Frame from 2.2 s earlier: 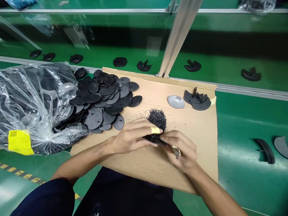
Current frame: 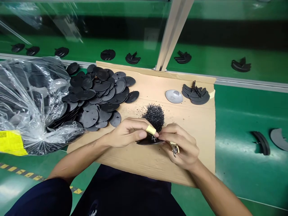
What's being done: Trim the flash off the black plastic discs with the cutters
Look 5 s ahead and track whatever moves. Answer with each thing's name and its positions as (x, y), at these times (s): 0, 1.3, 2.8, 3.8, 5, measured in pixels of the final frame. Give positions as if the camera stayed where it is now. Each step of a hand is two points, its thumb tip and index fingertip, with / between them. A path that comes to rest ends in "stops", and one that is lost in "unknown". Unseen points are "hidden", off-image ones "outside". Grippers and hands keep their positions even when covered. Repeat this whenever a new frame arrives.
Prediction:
yellow-handled cutters: (175, 149) (170, 157) (158, 168) (164, 139) (164, 129)
black finned plastic part with disc: (151, 140) (150, 138) (153, 133) (149, 139) (150, 133)
left hand: (150, 140)/(159, 136) (156, 144)/(161, 134) (151, 137)/(156, 139) (152, 136)/(156, 135) (152, 134)/(156, 135)
right hand: (161, 138)/(157, 138) (162, 138)/(157, 142) (158, 145)/(153, 149) (163, 127)/(160, 126) (174, 124)/(165, 121)

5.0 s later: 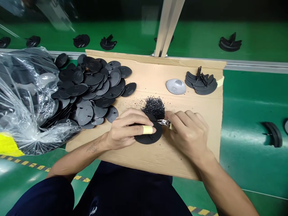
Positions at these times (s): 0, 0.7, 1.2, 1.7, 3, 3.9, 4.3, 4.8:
yellow-handled cutters: (166, 123) (165, 145) (166, 147) (171, 150) (171, 157) (169, 155) (176, 147) (185, 138)
black finned plastic part with disc: (149, 130) (152, 131) (153, 130) (150, 134) (151, 138) (150, 136) (148, 131) (150, 126)
left hand: (151, 130)/(155, 132) (151, 134)/(154, 135) (151, 135)/(155, 137) (152, 132)/(160, 126) (150, 140)/(152, 136) (149, 136)/(154, 134) (150, 134)/(155, 126) (143, 120)/(152, 120)
right hand: (176, 117)/(166, 115) (166, 127)/(160, 128) (166, 129)/(157, 131) (160, 132)/(157, 131) (162, 139)/(151, 140) (161, 137)/(153, 138) (157, 134)/(157, 130) (168, 125)/(165, 124)

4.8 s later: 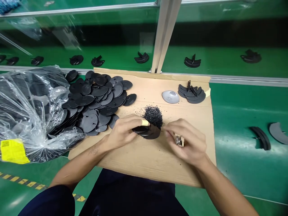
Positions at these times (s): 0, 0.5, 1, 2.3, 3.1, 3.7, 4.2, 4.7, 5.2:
yellow-handled cutters: (179, 140) (162, 136) (161, 137) (171, 155) (167, 163) (168, 163) (166, 164) (174, 153) (176, 134)
black finned plastic part with disc: (149, 131) (152, 140) (152, 141) (150, 134) (157, 132) (158, 132) (156, 133) (156, 132) (156, 128)
left hand: (142, 126)/(150, 126) (150, 137)/(156, 133) (151, 139)/(156, 134) (150, 138)/(145, 124) (143, 129)/(143, 127) (148, 131)/(143, 125) (142, 127)/(145, 125) (148, 132)/(149, 120) (144, 120)/(145, 123)
right hand: (165, 130)/(162, 129) (160, 128)/(157, 127) (164, 128)/(157, 125) (166, 139)/(159, 139) (167, 144)/(159, 148) (169, 144)/(160, 148) (165, 144)/(158, 143) (169, 134)/(161, 135) (159, 129)/(162, 131)

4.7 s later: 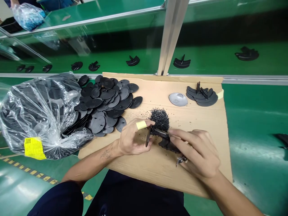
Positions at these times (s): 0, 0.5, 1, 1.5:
yellow-handled cutters: (181, 160) (183, 140) (193, 129) (262, 175)
black finned plastic part with disc: (162, 137) (162, 132) (153, 147) (203, 117)
left hand: (153, 136)/(154, 124) (150, 124)/(151, 127) (151, 131)/(152, 131) (192, 115)/(195, 108)
right hand: (175, 140)/(167, 140) (165, 134)/(168, 136) (180, 126)/(173, 128) (241, 164)/(235, 161)

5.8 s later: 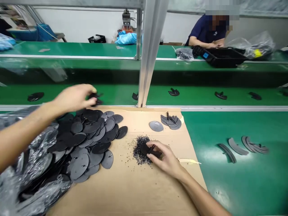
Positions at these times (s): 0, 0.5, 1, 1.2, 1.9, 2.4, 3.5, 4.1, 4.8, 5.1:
grey oval plastic disc: (156, 126) (156, 126) (148, 129) (137, 141) (129, 144) (129, 145) (133, 155) (137, 156) (137, 163) (135, 165)
black finned plastic part: (151, 150) (158, 152) (158, 154) (145, 162) (137, 152) (134, 158) (141, 164) (140, 167) (138, 159) (136, 164)
black finned plastic part: (94, 98) (163, 118) (160, 120) stops
left hand: (99, 97)/(95, 93) (165, 119)/(161, 115) (144, 129)/(146, 129) (134, 144)/(130, 141) (131, 153)/(132, 150) (127, 153)/(131, 150) (124, 156)/(133, 159) (128, 159)/(138, 162) (133, 160)/(138, 146) (136, 168)/(137, 156)
right hand: (149, 152)/(145, 145) (156, 154)/(150, 145) (158, 156)/(154, 152) (148, 165)/(143, 156) (141, 156)/(130, 158) (140, 153)/(142, 149) (141, 152)/(140, 152) (138, 156)/(139, 157) (137, 160)/(137, 161) (140, 164)/(134, 165)

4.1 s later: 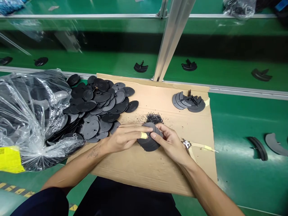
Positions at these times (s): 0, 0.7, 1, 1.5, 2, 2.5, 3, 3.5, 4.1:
grey oval plastic disc: (148, 132) (147, 138) (143, 138) (141, 142) (142, 143) (143, 144) (142, 148) (142, 147) (141, 160)
black finned plastic part: (151, 142) (150, 134) (147, 138) (144, 141) (145, 141) (146, 141) (148, 144) (145, 145) (133, 161)
left hand: (139, 132)/(149, 137) (144, 134)/(151, 121) (146, 141)/(149, 131) (146, 145)/(148, 136) (146, 144)/(149, 137) (146, 142)/(150, 138) (143, 144)/(148, 142) (144, 146)/(146, 139) (146, 157)/(147, 153)
right hand: (150, 131)/(151, 132) (148, 135)/(148, 137) (150, 140)/(145, 139) (150, 140)/(143, 140) (150, 141)/(145, 142) (154, 143)/(148, 137) (160, 152)/(158, 140) (152, 142)/(144, 140) (148, 151)/(145, 151)

